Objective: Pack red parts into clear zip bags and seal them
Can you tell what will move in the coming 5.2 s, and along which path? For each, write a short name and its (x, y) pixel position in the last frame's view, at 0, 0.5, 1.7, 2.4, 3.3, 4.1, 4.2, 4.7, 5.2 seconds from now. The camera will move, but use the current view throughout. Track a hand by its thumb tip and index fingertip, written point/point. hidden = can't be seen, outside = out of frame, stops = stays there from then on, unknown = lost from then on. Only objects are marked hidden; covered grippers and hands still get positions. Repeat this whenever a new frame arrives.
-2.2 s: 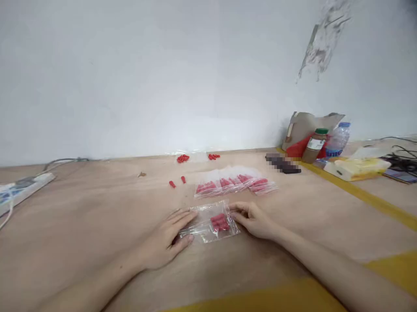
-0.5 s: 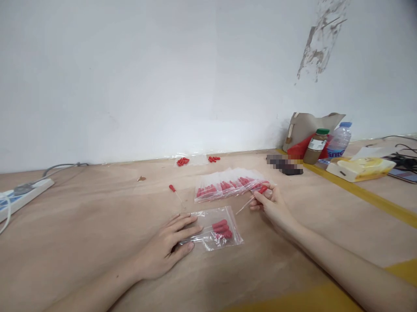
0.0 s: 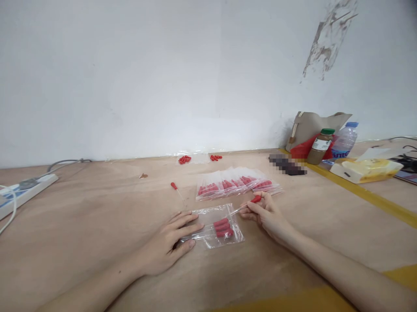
dropper with red bulb: (252, 202) (246, 206) (212, 215) stops
dropper with red bulb: (175, 188) (175, 188) (175, 188) (168, 187) (249, 197) (246, 201) (247, 201) (234, 210) (215, 220)
clear zip bag of red droppers: (216, 226) (215, 226) (212, 227) (200, 237) (214, 227) stops
right hand: (248, 200)/(256, 195) (244, 204)/(247, 201) (233, 204)/(233, 200) (167, 193)/(167, 185) (248, 190)/(253, 188) (248, 194)/(251, 193) (249, 195)/(251, 194) (235, 212)/(233, 207) (233, 209)/(232, 205)

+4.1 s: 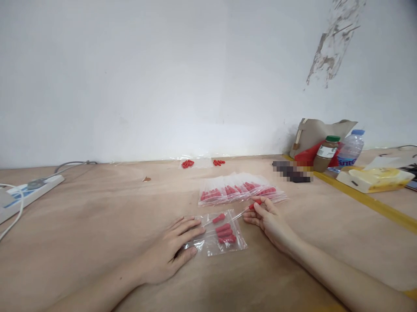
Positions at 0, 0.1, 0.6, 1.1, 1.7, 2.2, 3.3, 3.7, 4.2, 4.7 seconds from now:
dropper with red bulb: (250, 208) (252, 208) (238, 217) (218, 227) hidden hidden hidden hidden hidden hidden
clear zip bag of red droppers: (217, 233) (218, 232) (219, 234) (216, 234) (188, 239) (178, 217) (194, 194) (197, 193) stops
left hand: (194, 248)/(207, 230) (194, 248)/(207, 230) (195, 249)/(206, 224) (195, 249)/(205, 224) (174, 215)/(181, 207) (180, 237)/(187, 217) (193, 209)/(199, 198) (184, 210)/(189, 206) (182, 208)/(187, 208) (184, 207)/(191, 208)
right hand: (252, 201)/(255, 199) (253, 202)/(255, 200) (239, 219)/(237, 214) (237, 216)/(236, 211) (238, 222)/(239, 220) (217, 208)/(210, 194) (211, 200)/(214, 205) stops

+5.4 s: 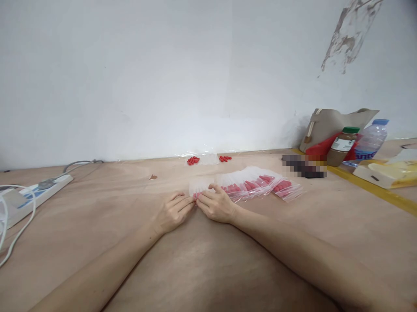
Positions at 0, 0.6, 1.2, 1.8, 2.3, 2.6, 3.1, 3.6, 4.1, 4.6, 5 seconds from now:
clear zip bag of red droppers: (201, 191) (200, 192) (198, 196) (171, 194) (164, 197) stops
clear zip bag of red droppers: (231, 187) hidden hidden (228, 187) (212, 190) (213, 191) (213, 190) (209, 187) (212, 191) (208, 193) (177, 191)
left hand: (191, 204)/(196, 206) (189, 206)/(189, 210) (196, 212)/(196, 204) (174, 203)/(178, 196) (201, 201)/(207, 196) (201, 203)/(206, 201) (201, 202)/(204, 203) (201, 201)/(204, 203) (200, 203)/(200, 207) (200, 199)/(210, 192) (169, 196)/(177, 188)
right hand: (199, 201)/(201, 205) (212, 199)/(212, 200) (218, 209)/(221, 197) (239, 193)/(232, 194) (223, 196)/(215, 196) (226, 198)/(219, 196) (227, 197)/(226, 199) (207, 199)/(211, 204) (229, 194)/(229, 198) (224, 204)/(225, 200) (245, 196)/(235, 191)

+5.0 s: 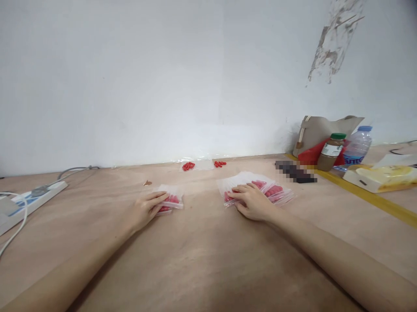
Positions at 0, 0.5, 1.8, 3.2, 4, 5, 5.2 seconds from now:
clear zip bag of red droppers: (170, 198) (159, 200) (144, 205) stops
clear zip bag of red droppers: (229, 192) (208, 197) (209, 196) (206, 197) (200, 196) (155, 200) (155, 200)
clear zip bag of red droppers: hidden (241, 189) (241, 189) (241, 189) (238, 188) (212, 199) (212, 199)
left hand: (162, 202)/(170, 195) (153, 214)/(159, 201) (197, 211)/(202, 210) (196, 211)/(198, 211) (187, 203)/(198, 194) (189, 217)/(195, 205) (208, 217)/(215, 208)
right hand: (237, 202)/(227, 197) (213, 211)/(202, 201) (227, 207)/(217, 204) (223, 201)/(224, 202) (228, 213)/(227, 194) (221, 223)/(214, 198) (226, 216)/(221, 204)

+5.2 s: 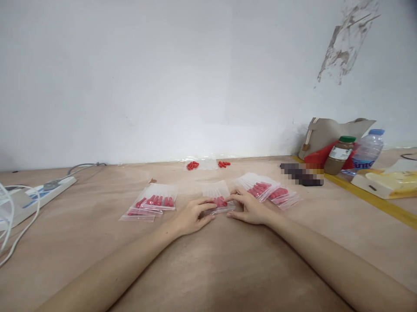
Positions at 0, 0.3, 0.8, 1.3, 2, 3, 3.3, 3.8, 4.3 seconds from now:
clear zip bag of red droppers: (217, 198) (216, 196) (215, 196) (215, 196) (214, 194) (214, 199) (210, 202) (170, 198) (171, 197)
clear zip bag of red droppers: (255, 186) (255, 186) (255, 186) (255, 186) (255, 186) (255, 186) (255, 186) (246, 190) (215, 204)
left hand: (213, 216)/(220, 208) (214, 217)/(217, 207) (206, 208)/(210, 208) (204, 208)/(208, 207) (206, 208)/(209, 208) (203, 212)/(204, 208) (204, 210)/(215, 202) (168, 201)/(177, 196) (210, 219)/(216, 201)
right hand: (230, 216)/(225, 204) (230, 204)/(230, 207) (231, 206)/(228, 206) (233, 203)/(228, 204) (215, 207)/(214, 207) (231, 205)/(233, 209) (225, 216)/(226, 211) (245, 204)/(243, 194) (214, 220)/(211, 194)

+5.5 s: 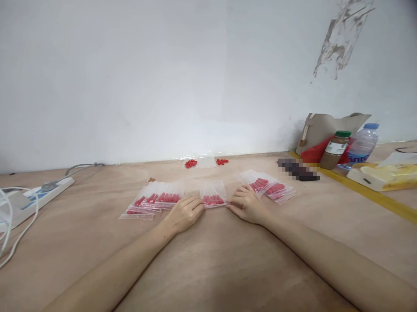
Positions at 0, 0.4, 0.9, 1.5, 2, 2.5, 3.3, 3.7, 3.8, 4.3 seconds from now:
clear zip bag of red droppers: (213, 195) (210, 193) (212, 194) (207, 195) (201, 182) (177, 195) stops
clear zip bag of red droppers: (258, 183) (258, 183) (258, 183) (258, 183) (252, 183) (224, 191) (218, 192) stops
left hand: (204, 206)/(205, 208) (204, 206)/(205, 207) (204, 206)/(205, 209) (197, 206)/(201, 201) (202, 182)/(206, 178) (180, 206)/(188, 197) (213, 211)/(216, 203) (207, 207)/(212, 205) stops
right hand: (229, 204)/(226, 203) (210, 205)/(210, 207) (219, 201)/(220, 204) (242, 197)/(247, 196) (243, 198)/(247, 190) (211, 218)/(211, 197) (229, 202)/(224, 202) (231, 202)/(225, 201) (232, 202)/(228, 202) (224, 203)/(222, 203)

